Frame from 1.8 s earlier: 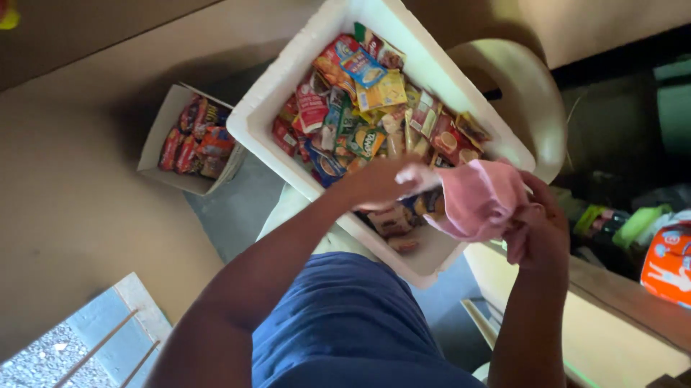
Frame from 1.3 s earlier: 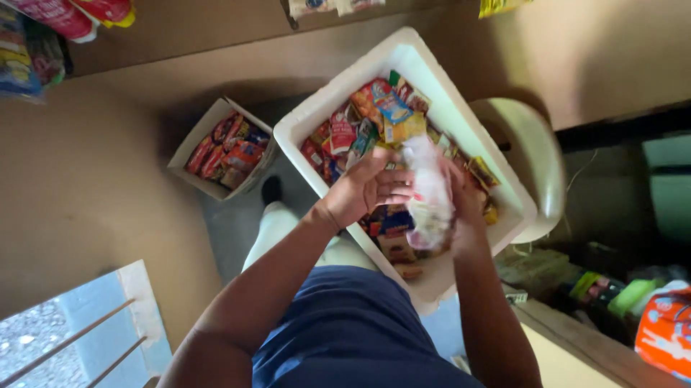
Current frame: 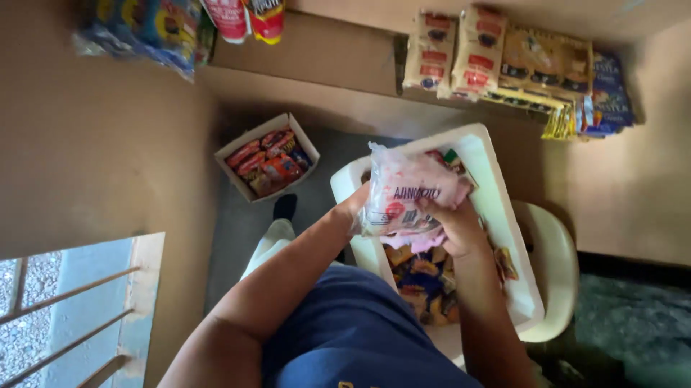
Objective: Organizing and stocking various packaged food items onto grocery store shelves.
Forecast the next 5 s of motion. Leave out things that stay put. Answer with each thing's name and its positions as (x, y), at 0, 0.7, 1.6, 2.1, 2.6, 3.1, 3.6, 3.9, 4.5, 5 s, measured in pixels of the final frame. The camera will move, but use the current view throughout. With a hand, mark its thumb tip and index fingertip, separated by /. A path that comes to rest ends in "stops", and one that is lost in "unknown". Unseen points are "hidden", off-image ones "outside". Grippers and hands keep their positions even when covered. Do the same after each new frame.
pink cloth: (437, 221) (443, 139) (466, 281) (495, 295) (495, 295) hidden hidden hidden hidden hidden
clear Ajinomoto seasoning bag: (410, 196) (391, 170) (414, 189) (512, 149) outside outside outside outside outside outside
left hand: (402, 177)/(421, 177) (375, 139)/(415, 143) (386, 148)/(408, 156) (448, 156)/(459, 107) outside outside outside outside outside outside
right hand: (432, 201)/(427, 168) (422, 163)/(439, 143) (387, 236)/(423, 181) (516, 163)/(542, 114) outside outside outside outside outside outside

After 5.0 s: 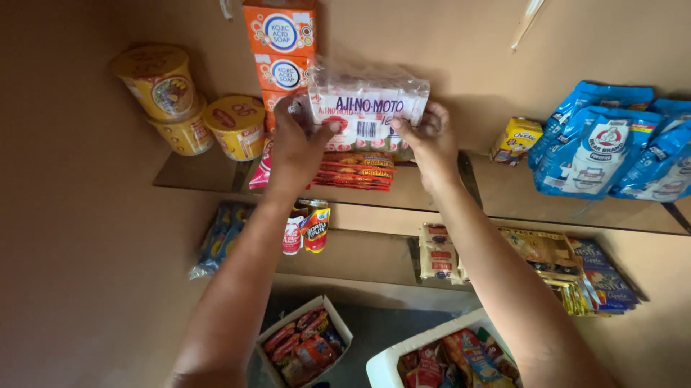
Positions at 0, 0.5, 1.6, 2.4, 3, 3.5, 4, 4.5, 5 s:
pink cloth: outside outside outside outside outside outside outside outside (444, 363)
clear Ajinomoto seasoning bag: (367, 111) (378, 108) outside outside outside outside hidden hidden hidden
left hand: (337, 125)/(290, 93) (347, 121)/(318, 108) outside outside outside outside (474, 223)/(484, 209) (445, 348)/(442, 335) (415, 346)/(399, 323)
right hand: (396, 121)/(419, 102) (409, 117)/(421, 110) outside outside outside outside unknown

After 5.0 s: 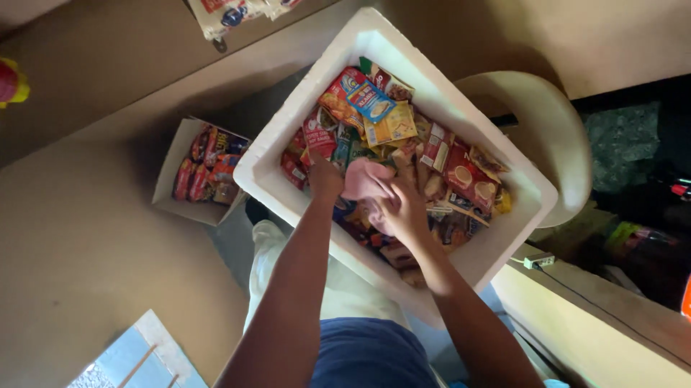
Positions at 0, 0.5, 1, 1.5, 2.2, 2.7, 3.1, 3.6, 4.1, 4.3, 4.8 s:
pink cloth: (369, 188) (351, 181) (352, 157) (323, 183) (308, 242) (299, 258) (311, 242) (359, 251) stops
blue Coco Mama pouch: hidden (336, 204) (343, 181) (336, 190) (279, 168) (292, 170) (268, 149) (296, 136) (312, 39) (282, 21) (157, 75)
left hand: (343, 169)/(313, 155) (343, 187)/(341, 163) (349, 232)/(335, 186) (345, 234)/(329, 196) (262, 209)/(273, 192) (297, 206)/(316, 194) (285, 212)/(254, 185) (254, 207)/(257, 165) (177, 162)/(188, 65) (71, 174)/(81, 98) outside
right hand: (383, 199)/(384, 185) (352, 185)/(352, 172) (342, 164)/(345, 142) (334, 199)/(337, 168) (314, 232)/(308, 199) (299, 277)/(290, 261) (312, 255)/(316, 216) (365, 218)/(367, 181) (340, 125)/(325, 92) (294, 99)/(272, 66) (108, 114)/(100, 103)

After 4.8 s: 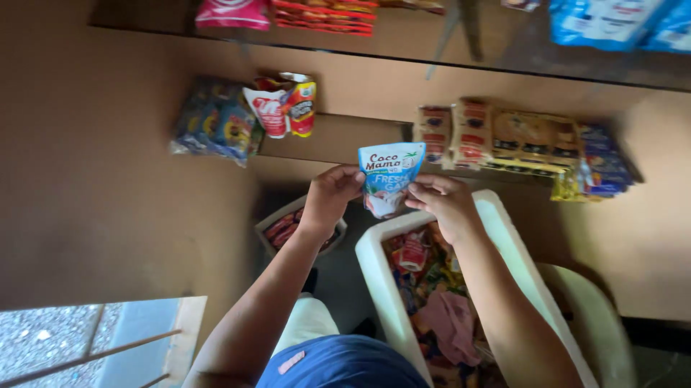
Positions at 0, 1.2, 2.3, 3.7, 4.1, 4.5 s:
pink cloth: (450, 327) hidden (456, 293) (512, 326) (488, 291) (461, 300)
blue Coco Mama pouch: (389, 178) (340, 114) (327, 106) stops
brown sugar packet: hidden hidden hidden (482, 316) (482, 309) (453, 253)
left hand: (361, 178)/(365, 175) (333, 130)/(332, 122) (421, 262)/(432, 259) (488, 317)/(480, 310) (478, 313)/(470, 304) (454, 256)/(455, 242)
right hand: (415, 187)/(409, 181) (345, 125)/(349, 116) (450, 289)/(455, 276) (518, 333)/(521, 325) (501, 296)/(489, 292) (475, 288)/(469, 279)

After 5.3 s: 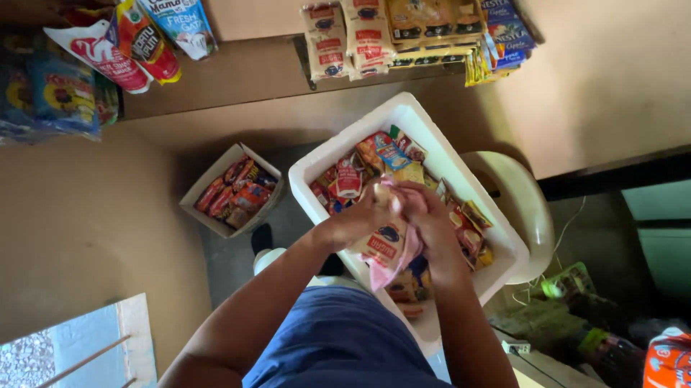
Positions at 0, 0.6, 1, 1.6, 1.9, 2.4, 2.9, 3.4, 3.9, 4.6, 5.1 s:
pink cloth: (402, 242) (386, 212) (418, 243) (418, 243) (418, 243) (418, 243) (418, 243) (418, 243) (427, 235) (431, 183) (416, 200)
brown sugar packet: (384, 232) (387, 231) (347, 169) (326, 52) (329, 49) (329, 35) (340, 37) (341, 55) stops
left hand: (396, 207)/(383, 185) (387, 255)/(385, 234) (357, 180)/(356, 169) (315, 34)/(305, 16) (325, 34)/(303, 11) (338, 37)/(314, 15) (351, 53)/(324, 22) (397, 170)/(397, 144) (414, 209)/(406, 200) (417, 197)/(407, 176) (391, 173)/(390, 161)
right hand: (405, 200)/(398, 183) (400, 198)/(393, 210) (377, 173)/(368, 162) (330, 34)/(337, 34) (340, 24)/(343, 25) (358, 29)/(364, 6) (372, 33)/(383, 3) (417, 168)/(424, 150) (434, 246)/(432, 232) (440, 192)/(450, 173) (412, 194)/(410, 187)

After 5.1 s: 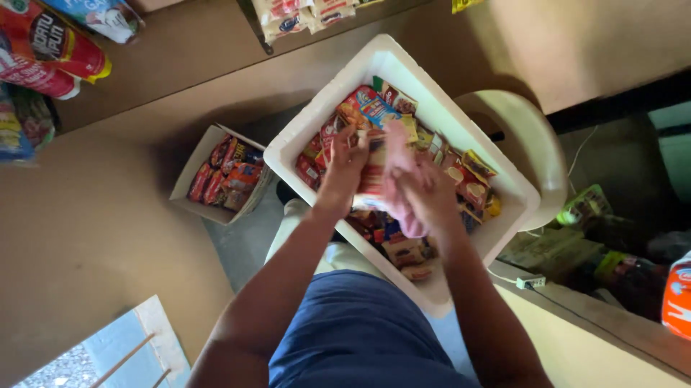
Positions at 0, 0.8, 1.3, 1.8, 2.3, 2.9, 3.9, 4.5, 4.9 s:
pink cloth: (403, 178) (367, 161) (360, 161) (396, 193) (396, 193) (396, 193) (392, 172) (451, 169) (461, 172)
brown sugar packet: (370, 172) (359, 195) (360, 204) (352, 182) (299, 55) outside outside hidden hidden
brown sugar packet: hidden hidden hidden hidden hidden hidden hidden (427, 158) (422, 144)
left hand: (369, 151)/(369, 135) (339, 154)/(378, 154) (352, 172)/(376, 172) (336, 163)/(346, 154) (289, 58)/(289, 53) outside (366, 141)/(346, 112) (429, 170)/(417, 162) (425, 162)/(410, 156)
right hand: (396, 174)/(393, 165) (368, 168)/(370, 144) (373, 174)/(375, 155) (358, 179)/(357, 162) (302, 58)/(305, 26) outside (383, 163)/(391, 136) (456, 168)/(458, 165) (472, 169)/(473, 165)

